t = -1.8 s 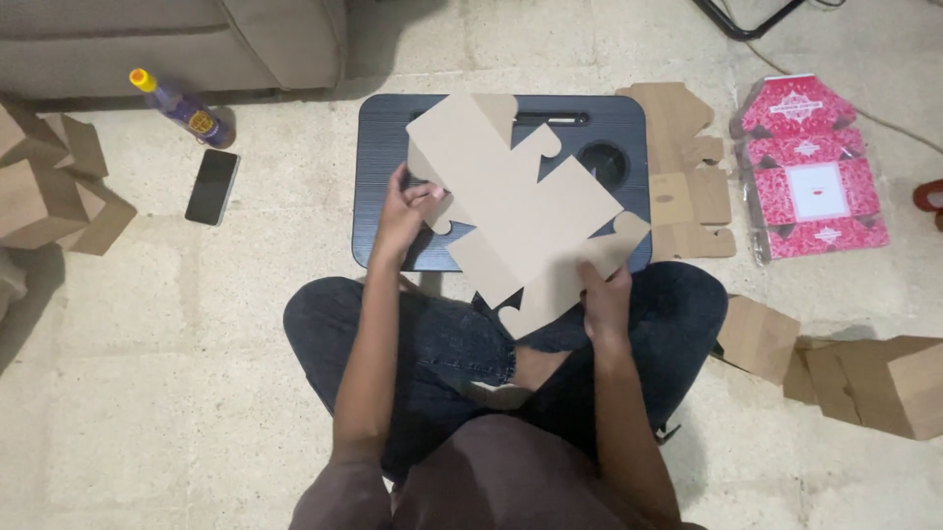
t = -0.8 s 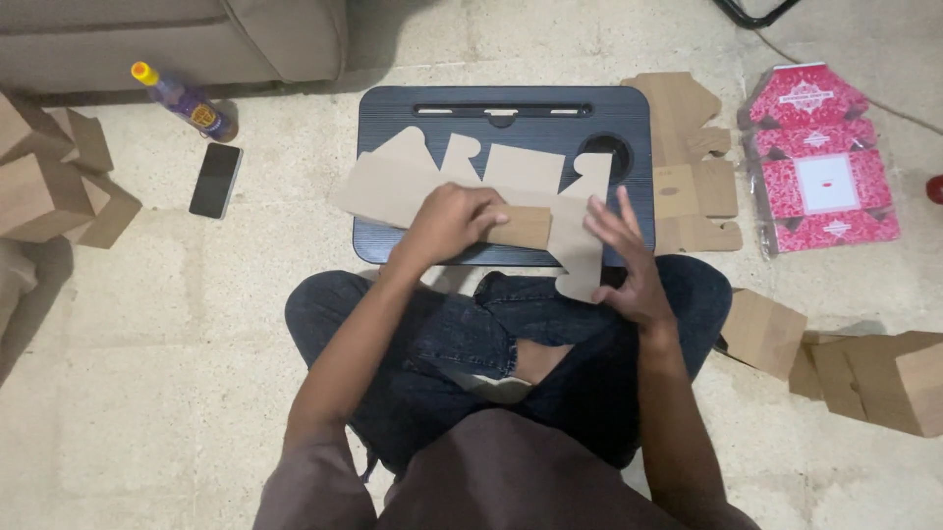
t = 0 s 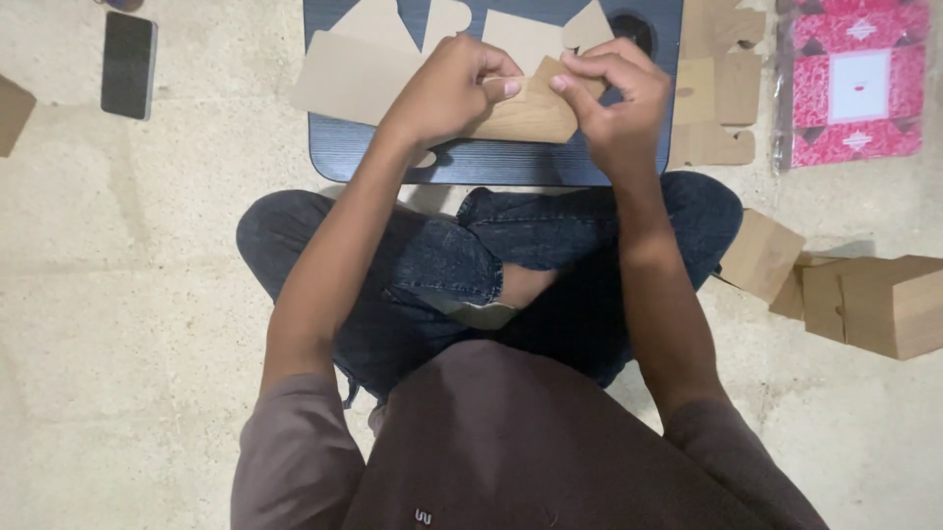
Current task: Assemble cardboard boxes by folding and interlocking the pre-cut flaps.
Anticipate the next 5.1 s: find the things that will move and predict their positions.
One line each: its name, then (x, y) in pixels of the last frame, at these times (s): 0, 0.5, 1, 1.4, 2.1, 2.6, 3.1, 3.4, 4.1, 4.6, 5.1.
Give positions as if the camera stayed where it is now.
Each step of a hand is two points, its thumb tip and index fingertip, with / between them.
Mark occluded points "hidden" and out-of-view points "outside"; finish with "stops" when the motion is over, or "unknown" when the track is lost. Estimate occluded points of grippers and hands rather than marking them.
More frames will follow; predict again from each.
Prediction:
brown die-cut cardboard box: (501, 88) (487, 83) (486, 71) (481, 93) (475, 132) (479, 127) (479, 130) (479, 139) (476, 146) (476, 129) (463, 113)
left hand: (522, 82)/(520, 98) (517, 78)/(508, 104) (511, 73)/(512, 93) (515, 85)/(513, 101) (499, 98)/(510, 112) (478, 130)/(490, 134) (483, 127)/(492, 141) (484, 132)/(493, 140) (499, 126)/(509, 126) (506, 126)/(509, 136) (484, 114)/(493, 120)
right hand: (554, 71)/(560, 60) (539, 60)/(542, 59) (535, 71)/(533, 64) (533, 83)/(539, 81) (520, 75)/(521, 74) (534, 79)/(540, 83) (547, 67)/(552, 72) (531, 85)/(536, 94) (515, 108)/(523, 112) (516, 119)/(520, 121) (542, 128)/(535, 109)

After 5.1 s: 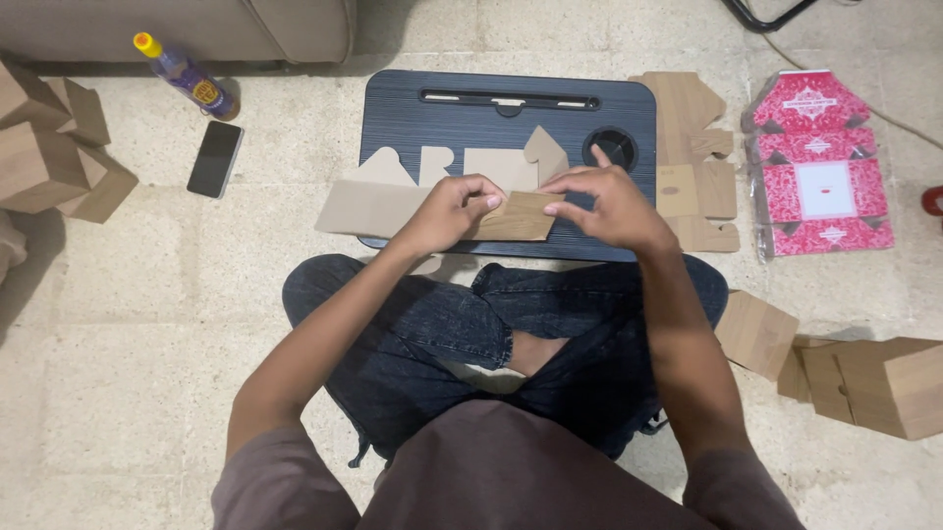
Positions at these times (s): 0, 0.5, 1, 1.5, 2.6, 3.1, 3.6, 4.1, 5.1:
brown die-cut cardboard box: (483, 199) (480, 193) (472, 181) (476, 201) (486, 190) (491, 190) (498, 163) (471, 199) (535, 183)
left hand: (500, 201)/(507, 205) (509, 204)/(512, 210) (513, 206)/(516, 209) (496, 197)/(498, 200) (504, 183)/(517, 184) (482, 184)/(488, 173) (486, 162)/(496, 140) (443, 257)/(396, 204) (482, 193)/(481, 197)
right hand: (546, 212)/(540, 198) (544, 212)/(537, 208) (529, 221)/(527, 218) (533, 248)/(505, 194) (534, 224)/(528, 209) (537, 196)/(519, 183) (524, 197)/(535, 198) (443, 300)/(440, 285) (524, 211)/(526, 205)

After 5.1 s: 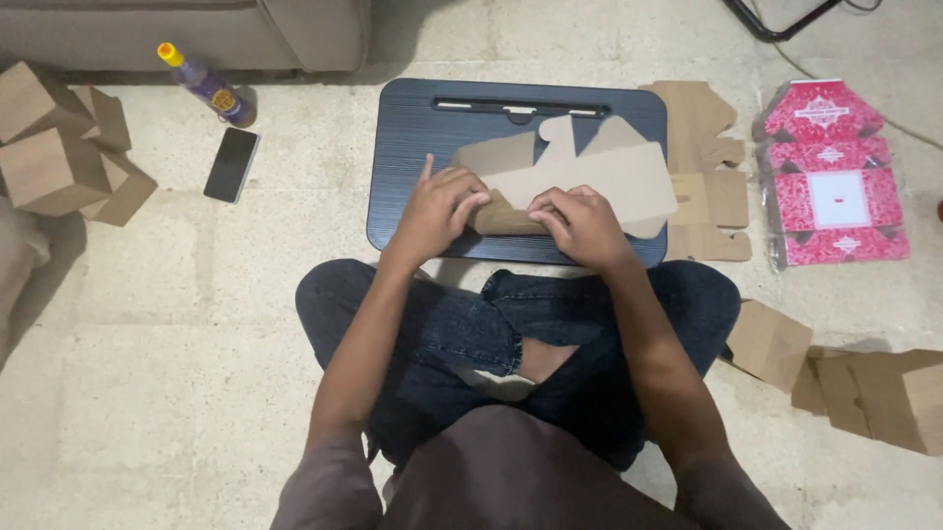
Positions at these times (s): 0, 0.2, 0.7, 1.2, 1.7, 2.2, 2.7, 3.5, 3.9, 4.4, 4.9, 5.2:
left hand: (490, 198)/(488, 202) (446, 186)/(452, 192) (476, 203)/(468, 204) (473, 204)/(469, 205) (485, 204)/(480, 204) (492, 212)/(489, 214) (494, 208)/(493, 204) (487, 184)/(486, 176) (481, 197)/(479, 195) (489, 189)/(481, 185) (499, 203)/(493, 200) (499, 195)/(501, 188)
right hand: (531, 216)/(533, 211) (522, 198)/(520, 190) (494, 211)/(493, 212) (501, 218)/(497, 215) (514, 216)/(503, 216) (514, 215)/(506, 214) (520, 214)/(510, 211) (531, 186)/(524, 188) stops

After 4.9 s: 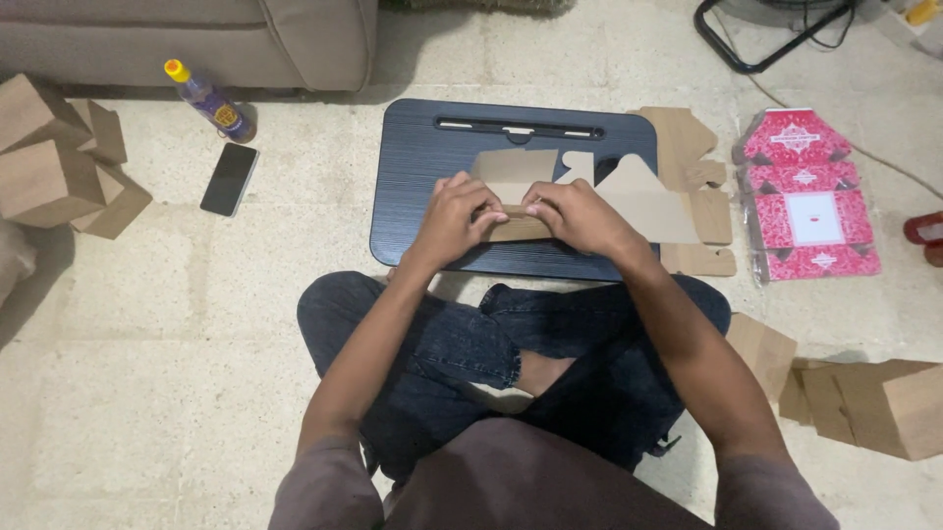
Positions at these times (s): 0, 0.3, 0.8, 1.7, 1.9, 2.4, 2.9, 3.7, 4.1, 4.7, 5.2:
brown die-cut cardboard box: (553, 199) (554, 192) (558, 194) (554, 225) (552, 220) (543, 221) (543, 218) (544, 223) (542, 225) stops
left hand: (503, 219)/(497, 216) (503, 211)/(505, 204) (507, 211)/(503, 211) (519, 224)/(511, 227) (519, 225)/(511, 229) (515, 226)/(504, 233) (513, 229)/(502, 237) (508, 223)/(497, 229) (514, 226)/(504, 236) (518, 229)/(509, 242) (514, 228)/(501, 245)
right hand: (527, 208)/(523, 211) (531, 205)/(526, 208) (588, 294)/(580, 235) (568, 221)/(570, 211) (555, 222)/(560, 216) (542, 229)/(546, 223) (543, 229)/(552, 220) (549, 243)/(550, 225) (549, 230)/(553, 223) (535, 227)/(547, 222) (526, 239)/(533, 236)

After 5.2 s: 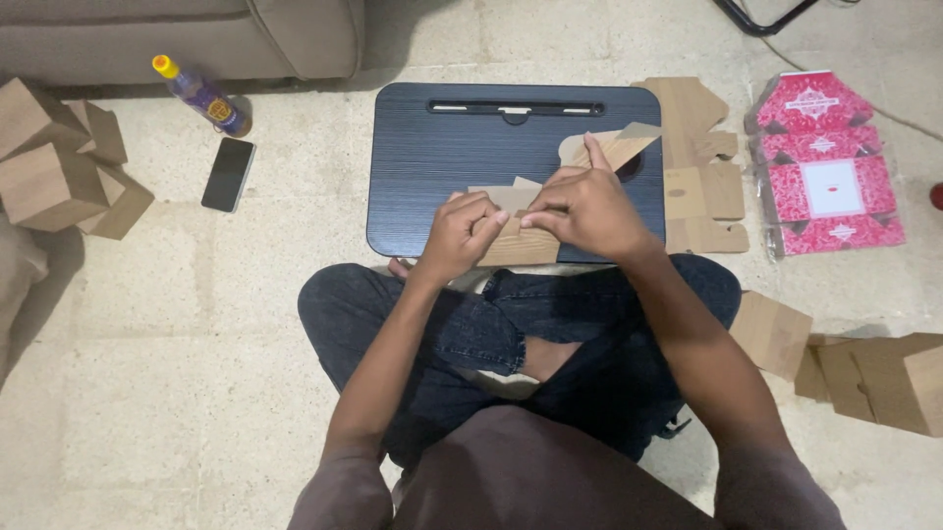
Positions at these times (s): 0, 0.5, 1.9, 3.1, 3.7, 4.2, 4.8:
brown die-cut cardboard box: (533, 215) (533, 214) (533, 213) (521, 221) (522, 220) (523, 206) (525, 198)
left hand: (507, 213)/(495, 230) (511, 214)/(495, 229) (511, 270)/(499, 245) (500, 220)/(487, 225) (506, 223)/(492, 229) (511, 214)/(493, 221) (516, 224)/(514, 218)
right hand: (521, 224)/(528, 220) (530, 231)/(530, 227) (544, 264)/(545, 260) (538, 243)/(528, 221) (539, 232)/(543, 211) (537, 227)/(546, 216) (537, 228)/(552, 227)

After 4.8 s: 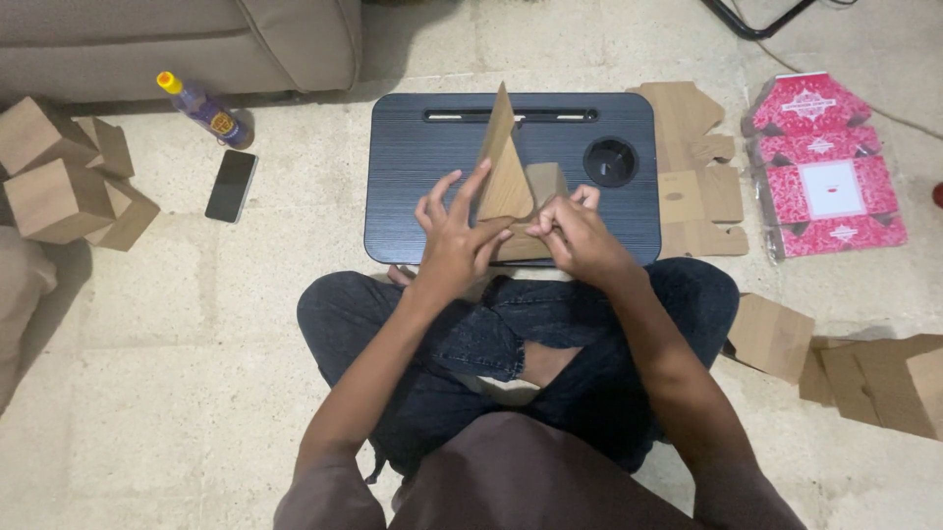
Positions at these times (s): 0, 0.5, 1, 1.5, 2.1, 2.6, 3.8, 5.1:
brown die-cut cardboard box: (519, 203) (538, 189) (523, 185) (524, 192) (517, 188) (502, 206) (483, 196) (461, 196)
left hand: (510, 229)/(508, 223) (514, 211)/(503, 169) (481, 208)/(465, 166) (481, 197)/(461, 152) (471, 203)/(465, 173) (459, 221)/(457, 212) (442, 187)/(443, 175) (406, 191)/(404, 182)
right hand: (532, 232)/(547, 231) (551, 214)/(568, 219) (567, 225)/(575, 224) (578, 172)/(574, 139) (574, 188)/(568, 185) (544, 206)/(543, 209) (522, 217)/(527, 214) (507, 222)/(513, 215)

